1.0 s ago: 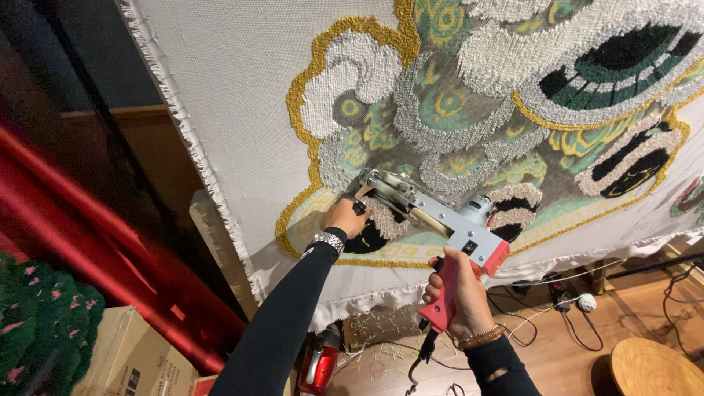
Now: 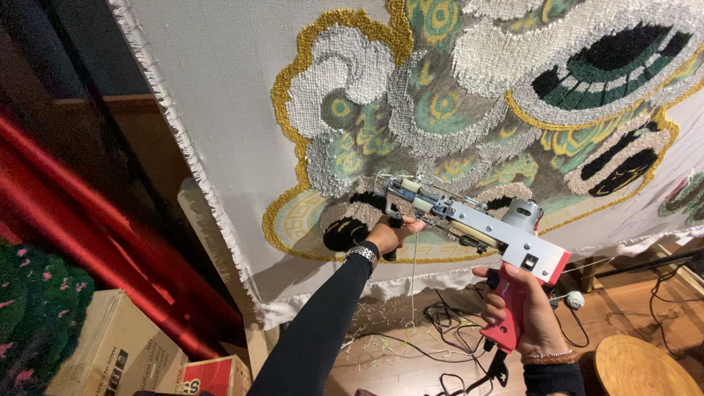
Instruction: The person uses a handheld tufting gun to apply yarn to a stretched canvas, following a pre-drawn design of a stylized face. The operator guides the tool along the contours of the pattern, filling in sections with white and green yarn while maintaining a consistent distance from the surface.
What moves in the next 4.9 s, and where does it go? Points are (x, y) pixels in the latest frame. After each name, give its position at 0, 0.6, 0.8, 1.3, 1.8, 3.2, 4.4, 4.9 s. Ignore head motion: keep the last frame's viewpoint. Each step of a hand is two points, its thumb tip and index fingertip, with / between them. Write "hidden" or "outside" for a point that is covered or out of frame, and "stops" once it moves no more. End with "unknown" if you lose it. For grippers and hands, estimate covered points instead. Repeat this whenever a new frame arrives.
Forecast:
silver and pink tufting gun: (492, 233) (456, 235) (451, 232) (440, 220) (406, 218) (442, 220) (475, 258) (452, 257)
left hand: (422, 225)/(419, 228) (392, 235)/(387, 240) (387, 234)/(385, 238) (374, 231)/(376, 236) (351, 211)/(340, 220) (377, 216)/(372, 218) (398, 240)/(398, 235) (379, 250)/(379, 249)
right hand: (510, 267)/(477, 273) (478, 273)/(448, 279) (473, 268)/(442, 276) (460, 253)/(432, 261) (400, 249)/(392, 256) (453, 252)/(428, 259) (486, 299)/(473, 301) (490, 288)/(484, 293)

